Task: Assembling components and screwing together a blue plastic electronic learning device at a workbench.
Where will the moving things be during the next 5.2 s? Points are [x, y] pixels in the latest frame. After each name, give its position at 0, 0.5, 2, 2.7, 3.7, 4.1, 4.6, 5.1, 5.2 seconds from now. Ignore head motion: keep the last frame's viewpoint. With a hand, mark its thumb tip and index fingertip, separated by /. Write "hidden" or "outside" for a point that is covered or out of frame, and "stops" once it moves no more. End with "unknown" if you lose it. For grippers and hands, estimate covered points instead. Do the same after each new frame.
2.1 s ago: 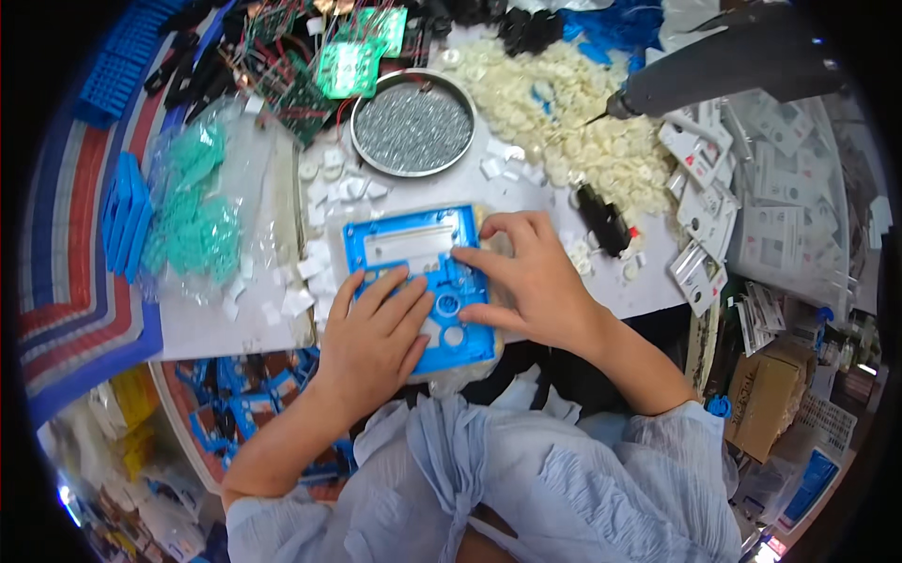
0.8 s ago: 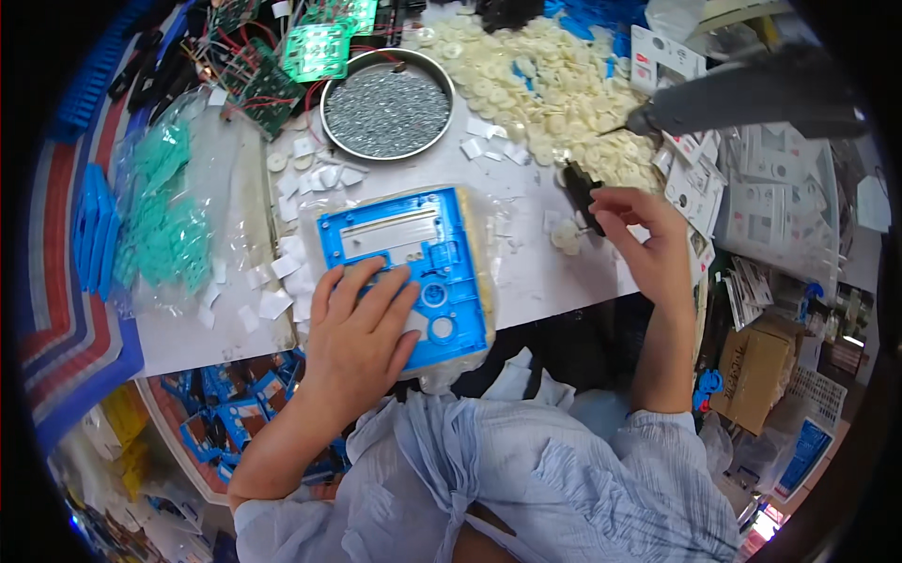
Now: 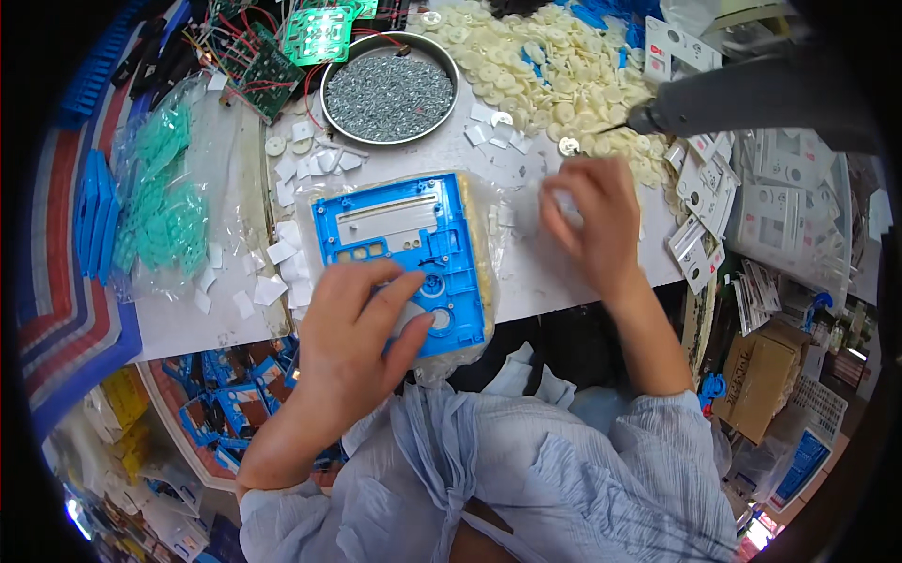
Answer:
small white plastic wheel: hidden [446, 345] [439, 284] stops
grey electric screwdriver: [754, 96] [754, 96] [754, 96] [754, 96] [754, 96] [765, 120] [688, 174] [640, 314] [620, 315]
left hand: [416, 325]/[415, 288] [448, 362]/[432, 365] [401, 339]/[433, 298] [403, 326]/[435, 288] [278, 310]/[277, 295] [399, 91]/[390, 83] [442, 236]/[426, 237] [439, 304]/[434, 285] [443, 309]/[432, 280]
right hand: [540, 208]/[546, 191] [462, 351]/[466, 339] [491, 262]/[505, 250] [522, 269]/[533, 259] [571, 257]/[577, 243] [754, 92]/[722, 39] [636, 183]/[577, 65] [526, 393]/[529, 266] [498, 379]/[509, 268]

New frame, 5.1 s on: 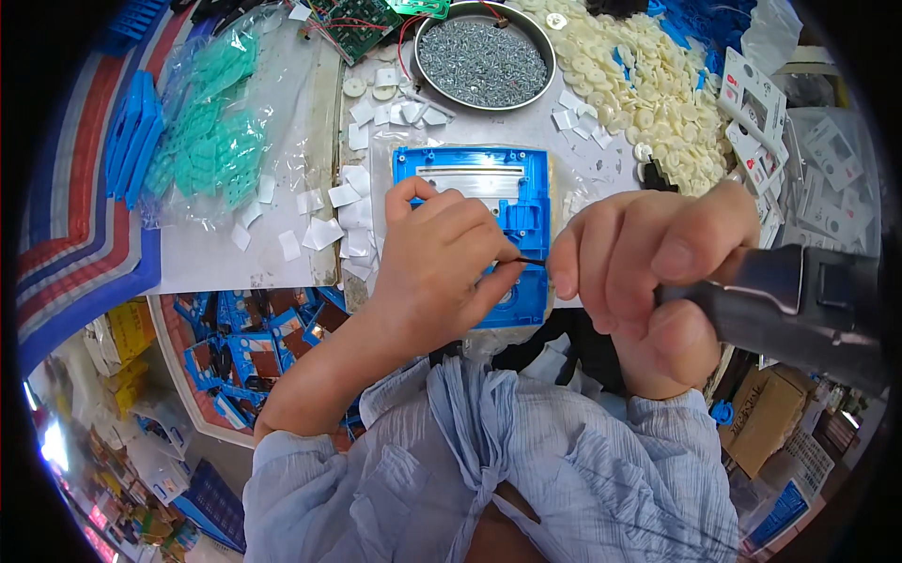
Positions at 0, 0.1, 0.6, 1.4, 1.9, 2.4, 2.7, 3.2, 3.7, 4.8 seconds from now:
grey electric screwdriver: [761, 303] [745, 302] [673, 344] [779, 218] [799, 219] [843, 192] stops
teal rubber keypad: hidden hidden hidden hidden [249, 55] [386, 257] [459, 326] [445, 261] [429, 242] [431, 237]
left hand: [506, 278]/[508, 257] [507, 283]/[505, 252] [492, 299]/[488, 268] [239, 86]/[232, 59] [230, 73]/[239, 57] [366, 275]/[363, 271] [445, 351]/[453, 350] [368, 298]/[370, 278] [399, 293]/[408, 273] [388, 287]/[417, 273]
right hand: [668, 360]/[678, 246] [636, 347]/[647, 245] [503, 309]/[540, 277] [743, 220]/[725, 145] [745, 217]/[722, 147] [766, 287]/[859, 291] [493, 322]/[484, 262] [464, 266]/[465, 240] [446, 241]/[448, 209] [476, 359]/[444, 260]

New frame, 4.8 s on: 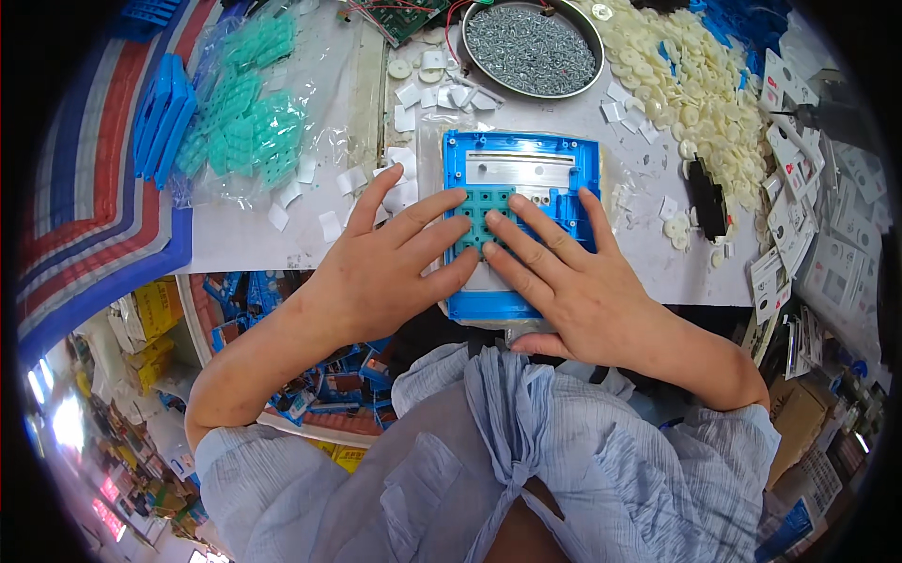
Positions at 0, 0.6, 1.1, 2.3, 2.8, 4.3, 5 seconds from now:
brown and green circuit board with wires: [402, 15] [402, 15] [402, 15] [472, 219] [399, 267] [312, 268] [350, 284]
left hand: [433, 272]/[463, 259] [445, 339]/[515, 251] [461, 293]/[513, 208] [359, 242]/[339, 276] [359, 308]/[377, 233] [262, 278]/[292, 278] [292, 294]/[356, 216]
right hand: [517, 350]/[492, 247] [609, 315]/[612, 263] [661, 284]/[668, 256] [581, 152]/[532, 128] [510, 299]/[494, 212] [428, 315]/[399, 309] [347, 254]/[339, 266]

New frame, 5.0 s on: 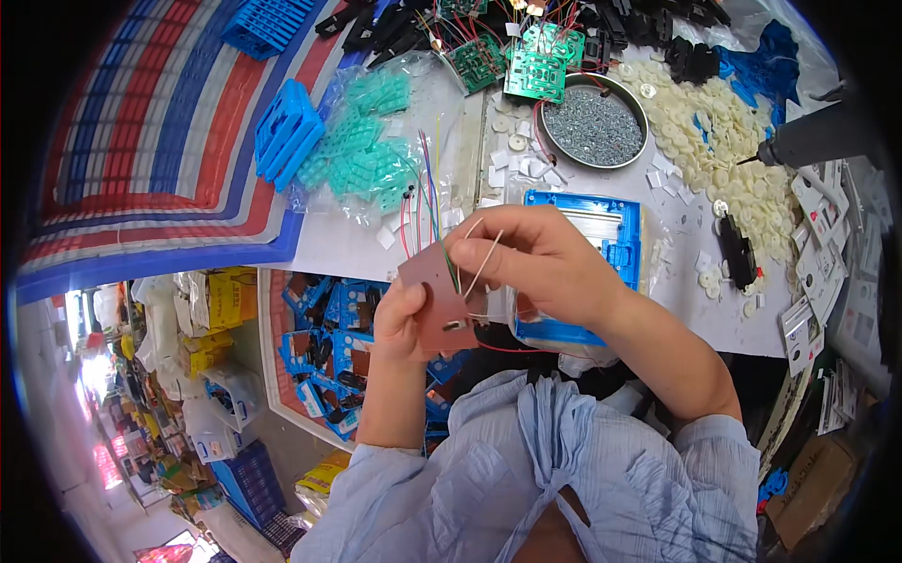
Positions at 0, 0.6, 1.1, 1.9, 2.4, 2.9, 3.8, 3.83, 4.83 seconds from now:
brown and green circuit board with wires: [438, 298] [430, 291] [395, 290] [463, 341] [558, 386] [567, 280] [565, 259] stops
left hand: [402, 285]/[455, 243] [396, 292]/[427, 263] [364, 286]/[384, 288] [441, 338]/[451, 324] [549, 401]/[557, 378] [525, 361]/[520, 292] [522, 344]/[542, 294] [522, 342]/[542, 292] [507, 322]/[540, 286]
right hand: [456, 256]/[445, 268] [492, 241]/[491, 252] [506, 286]/[500, 318] [576, 403]/[564, 393] [603, 432]/[606, 398] [576, 269]/[575, 258] [571, 248]/[575, 224] [570, 248]/[576, 222] [578, 347]/[569, 274]

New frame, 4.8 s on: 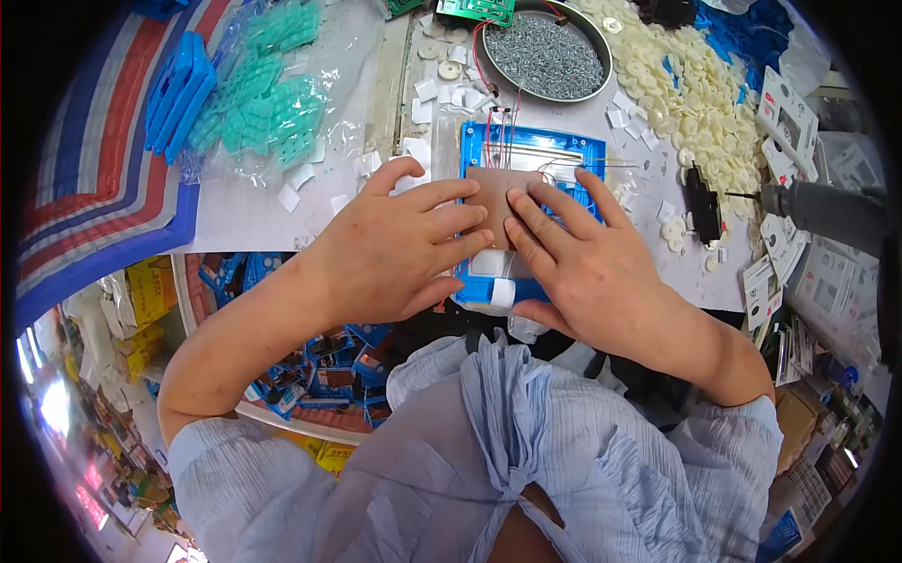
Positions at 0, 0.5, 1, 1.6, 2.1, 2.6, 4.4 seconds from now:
grey electric screwdriver: [834, 211] [834, 211] [834, 211] [834, 211] [826, 173] [809, 128] [746, 202]
left hand: [443, 288]/[481, 243] [442, 286]/[484, 246] [441, 294]/[495, 250] [492, 229]/[513, 193] [574, 51]/[562, 41] [561, 32]/[550, 28] [494, 267]/[482, 259]
right hand: [530, 311]/[517, 227] [544, 315]/[530, 251] [551, 294]/[539, 268] [775, 373]/[824, 347] [824, 150]/[814, 78] [780, 106]/[759, 25] [574, 176]/[595, 153]

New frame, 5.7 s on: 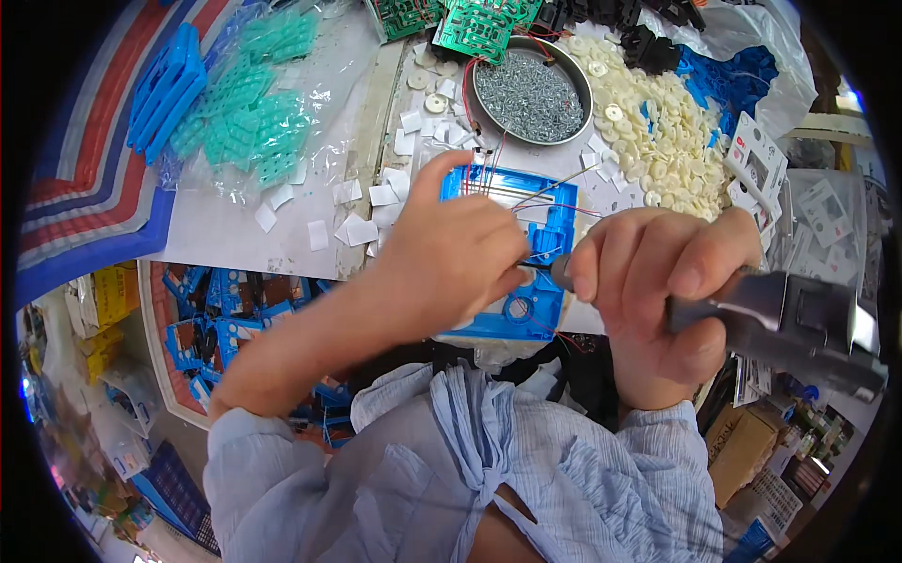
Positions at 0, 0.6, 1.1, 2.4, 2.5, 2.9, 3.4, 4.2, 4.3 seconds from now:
grey electric screwdriver: [747, 312] [649, 200] [629, 202] [644, 330] [668, 307] [740, 290] stops
left hand: [516, 262]/[520, 243] [534, 74]/[528, 75] [453, 177]/[445, 166] [446, 313]/[453, 294] [450, 327]/[454, 306] [448, 326]/[465, 315] [436, 313]/[436, 296] [437, 297]/[437, 288] [437, 295]/[436, 288]
right hand: [709, 375]/[682, 267] [478, 211]/[495, 160] [445, 228]/[479, 189] [473, 344]/[508, 290] [560, 325]/[565, 253] [738, 297]/[803, 264] [468, 296]/[470, 282] [472, 287]/[466, 277] [472, 285]/[469, 277]

